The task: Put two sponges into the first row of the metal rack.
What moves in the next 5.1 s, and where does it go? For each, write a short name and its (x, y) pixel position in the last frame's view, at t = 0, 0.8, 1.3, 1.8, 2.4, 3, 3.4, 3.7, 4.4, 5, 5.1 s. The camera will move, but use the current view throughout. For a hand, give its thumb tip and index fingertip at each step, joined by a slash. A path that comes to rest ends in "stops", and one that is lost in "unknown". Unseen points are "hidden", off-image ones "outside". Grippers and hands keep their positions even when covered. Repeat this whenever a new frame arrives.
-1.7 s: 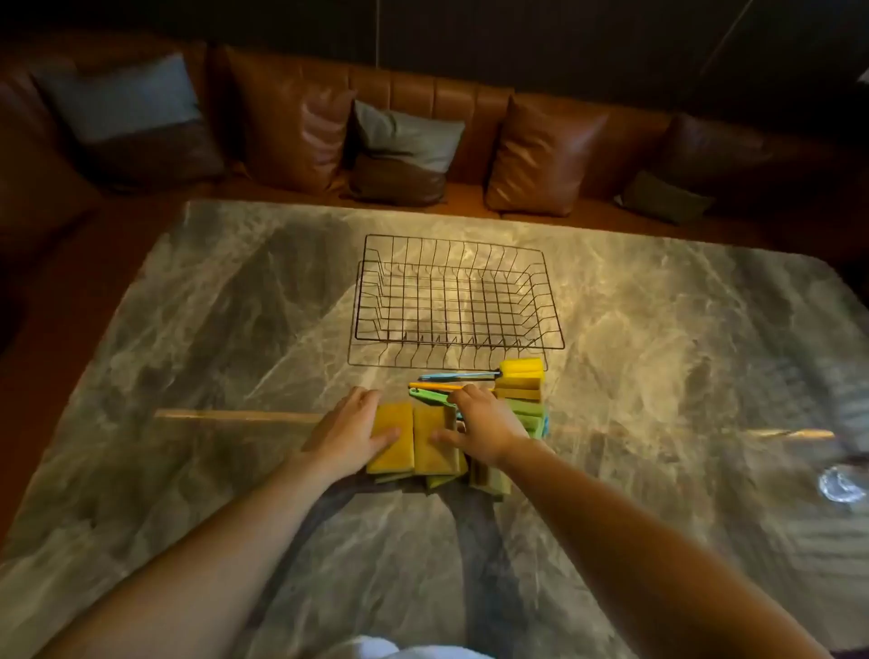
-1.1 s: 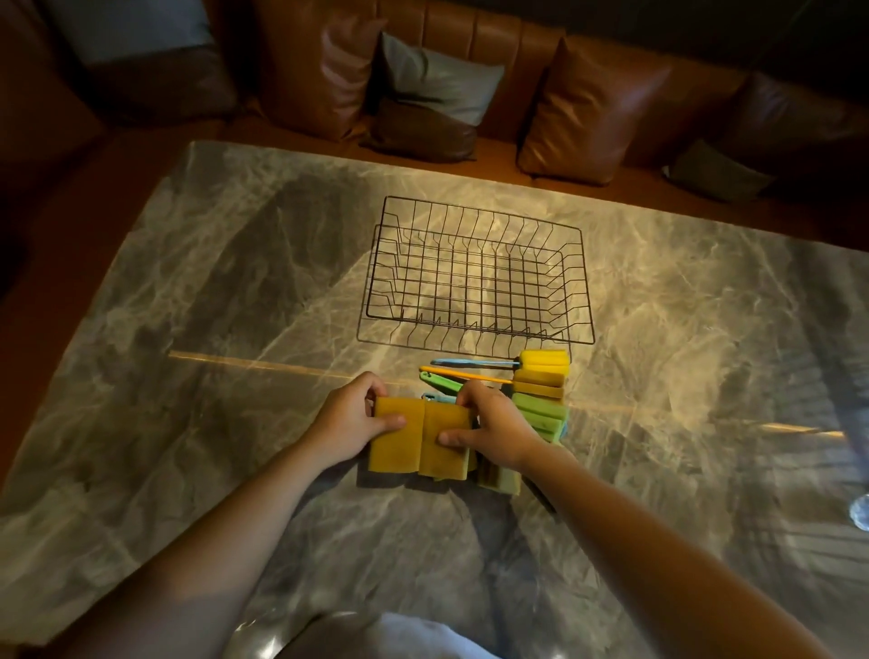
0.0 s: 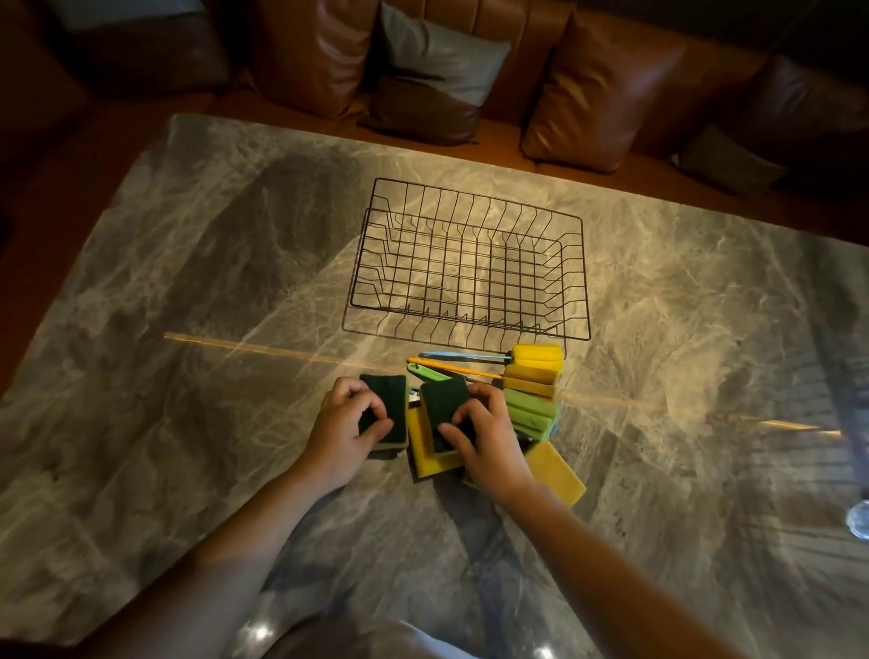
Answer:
green and yellow sponge: (386, 412) (405, 332) (437, 246) (435, 246) (406, 239) stops
green and yellow sponge: (447, 413) (473, 346) (492, 248) (471, 253) (447, 248) (444, 239) stops
green and yellow sponge: (376, 439) (376, 439) (376, 439) (376, 439) (376, 439) (376, 439) (384, 432) (384, 429) (379, 379) (378, 413) (377, 415)
dark green and yellow sponge: (428, 450) (428, 450) (428, 450) (428, 450) (428, 450) (428, 450) (433, 451) (432, 452) (434, 412) (427, 434) (426, 436)
left hand: (389, 424)/(385, 417) (394, 333)/(378, 298) (428, 237)/(419, 218) (426, 241)/(415, 218) (406, 260)/(379, 220) (384, 281)/(361, 246) (395, 420)/(377, 388) (396, 417)/(381, 394) (385, 379)/(374, 350) (391, 440)/(389, 413) (393, 446)/(390, 423)
right hand: (442, 428)/(452, 422) (487, 352)/(500, 318) (502, 244)/(516, 224) (480, 248)/(492, 231) (456, 244)/(469, 228) (469, 262)/(477, 248) (433, 417)/(440, 390) (421, 450)/(437, 404) (429, 426)/(446, 389) (432, 441)/(446, 436) (432, 443)/(447, 426)

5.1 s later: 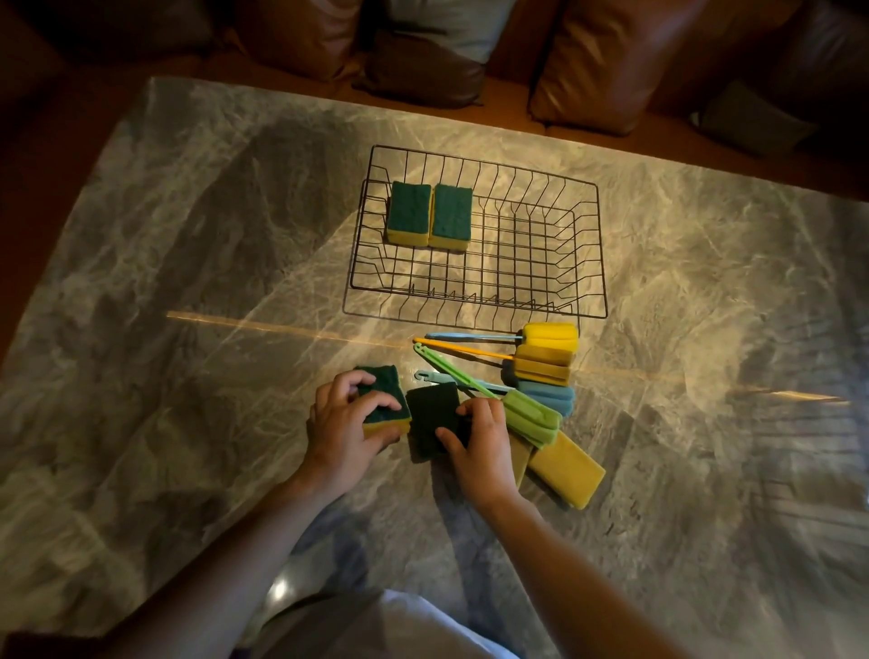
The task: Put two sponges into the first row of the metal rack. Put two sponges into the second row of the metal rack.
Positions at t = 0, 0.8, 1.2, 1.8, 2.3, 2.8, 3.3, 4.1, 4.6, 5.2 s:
green and yellow sponge: (383, 399) (376, 400) (410, 333) (497, 222) (487, 221) stops
dark green and yellow sponge: (434, 420) (435, 420) (506, 331) (551, 227) (521, 234) (525, 229) stops
green and yellow sponge: (519, 459) (519, 459) (519, 459) (519, 459) (519, 459) (519, 459) (519, 459) (519, 459) (502, 470) (456, 457)
green and yellow sponge: (566, 470) (566, 470) (566, 470) (566, 470) (566, 470) (566, 470) (566, 470) (563, 461) (549, 489) (543, 493)
left hand: (400, 434)/(396, 411) (372, 399)/(356, 378) (400, 331)/(389, 303) (493, 213)/(482, 198) (480, 218)/(474, 199) (490, 227)/(474, 190) (493, 228)/(478, 192) (507, 454)/(473, 441) (516, 475)/(484, 465) (472, 476)/(455, 433)
right hand: (441, 430)/(456, 412) (442, 421)/(460, 392) (525, 329)/(539, 301) (566, 218)/(582, 200) (539, 225)/(553, 208) (512, 240)/(548, 215) (513, 239)/(546, 212) (581, 461)/(595, 445) (546, 495)/(581, 502) (526, 509)/(565, 500)

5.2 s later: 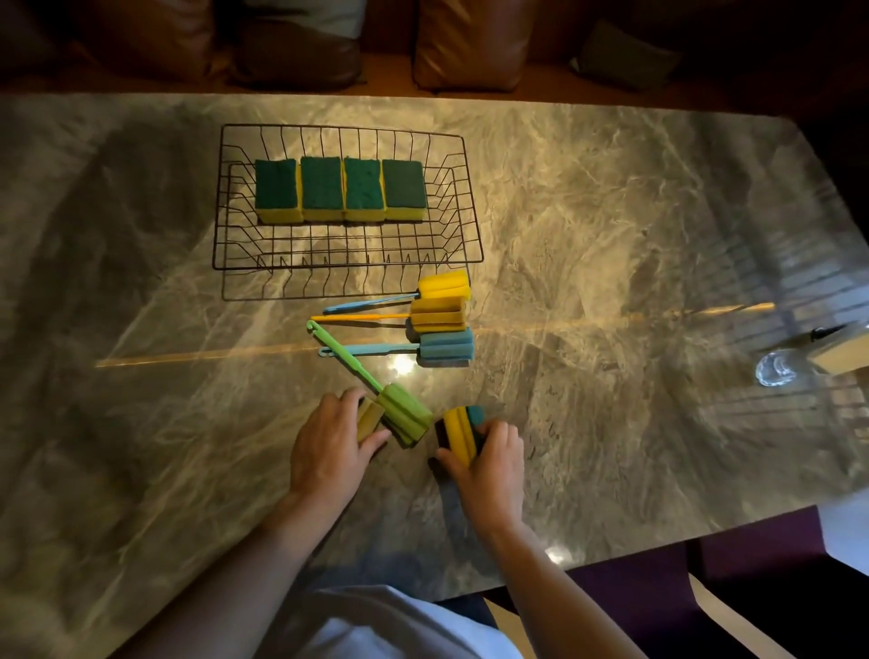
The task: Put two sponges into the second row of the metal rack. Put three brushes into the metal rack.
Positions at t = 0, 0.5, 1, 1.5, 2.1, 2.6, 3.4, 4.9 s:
green and yellow sponge: (368, 420) (364, 441) (375, 433) (311, 293) (275, 166) (274, 173) (267, 168) (267, 168)
green and yellow sponge: (462, 435) (456, 447) (461, 434) (449, 299) (333, 170) (317, 172) stops
green sponge brush: (386, 398) (386, 398) (386, 398) (386, 398) (386, 398) (386, 398) (386, 398) (403, 332)
left hand: (387, 434)/(361, 396) (371, 416)/(343, 395) (364, 416)/(355, 413) (292, 271)/(283, 270) (255, 134)/(249, 145) (258, 153)/(253, 139) (289, 199)/(270, 171) (419, 335)/(419, 318)
right hand: (442, 451)/(476, 434) (462, 439)/(475, 421) (475, 427)/(482, 408) (464, 287)/(472, 268) (341, 144)/(355, 141) (324, 150)/(341, 139) (363, 188)/(370, 175) (446, 328)/(448, 303)

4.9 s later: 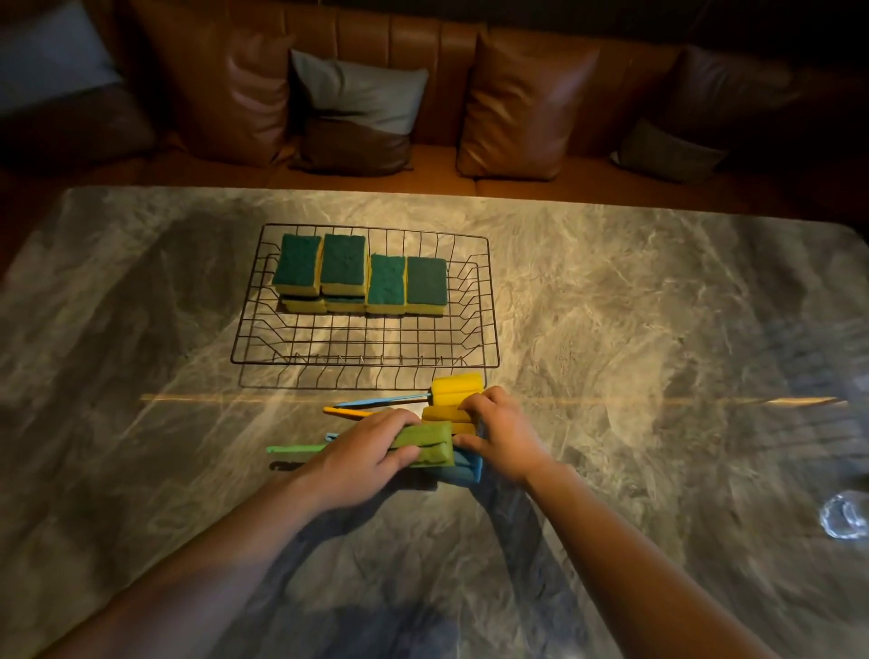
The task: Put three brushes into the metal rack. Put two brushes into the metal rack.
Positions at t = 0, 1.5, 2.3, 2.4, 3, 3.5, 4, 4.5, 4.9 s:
green sponge brush: (405, 444) (419, 344) (426, 352) (426, 349) (418, 349) stops
orange-handled sponge brush: (429, 414) (421, 312) (420, 315) stops
blue sponge brush: (451, 469) (451, 469) (451, 469) (451, 469) (451, 469) (451, 469) (434, 462) (411, 440) (391, 423)
yellow brush with blue handle: (433, 394) (433, 394) (433, 394) (433, 394) (433, 394) (433, 394) (435, 395) (433, 394) (452, 412)
left hand: (420, 450)/(423, 429) (426, 333)/(429, 322) (440, 336)/(420, 316) (438, 342)/(421, 320) (432, 348)/(419, 315) (432, 419)/(430, 396) (442, 473)/(451, 448) (413, 437)/(421, 417) (391, 414)/(395, 410)
right hand: (453, 437)/(459, 408) (446, 315)/(451, 303) (444, 336)/(450, 313) (445, 350)/(451, 314) (446, 345)/(450, 303) (469, 371)/(474, 357) (467, 411)/(468, 378) (461, 418)/(465, 382) (455, 424)/(457, 397)

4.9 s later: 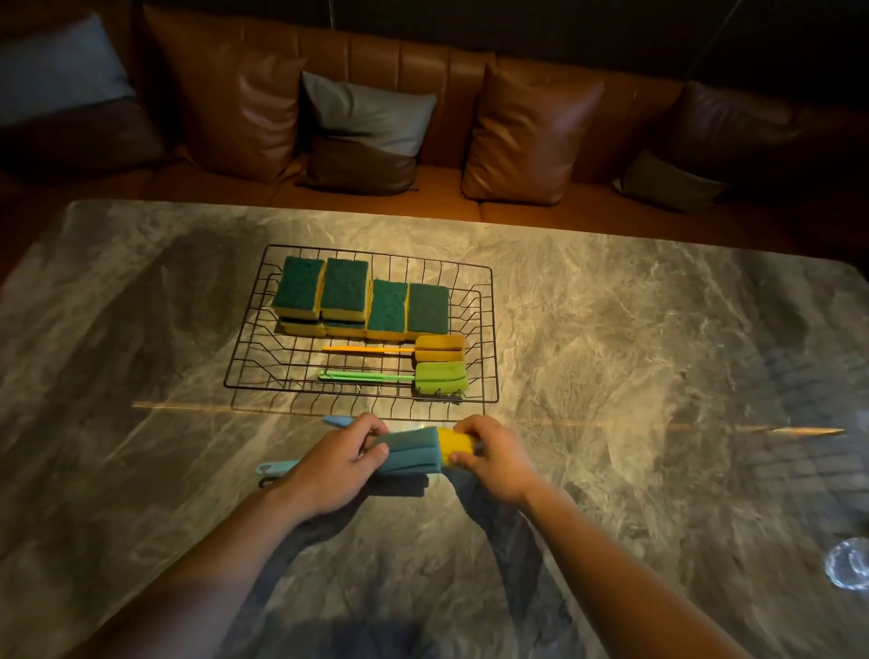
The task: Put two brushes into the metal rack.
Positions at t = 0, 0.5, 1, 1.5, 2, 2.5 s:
blue sponge brush: (387, 454) (397, 390) (425, 371) (432, 379) (439, 380) (439, 380)
yellow brush with blue handle: (449, 443) (431, 352) (430, 340) (429, 346) (444, 348) (444, 348)
left hand: (387, 446)/(392, 442) (395, 379)/(396, 378) (437, 354)/(424, 358) (445, 361)/(422, 360) (444, 363)/(441, 325) (442, 362)/(438, 324)
right hand: (453, 457)/(456, 428) (466, 365)/(468, 341) (459, 346)/(462, 330) (458, 351)/(458, 335) (462, 375)/(461, 339) (457, 371)/(460, 334)

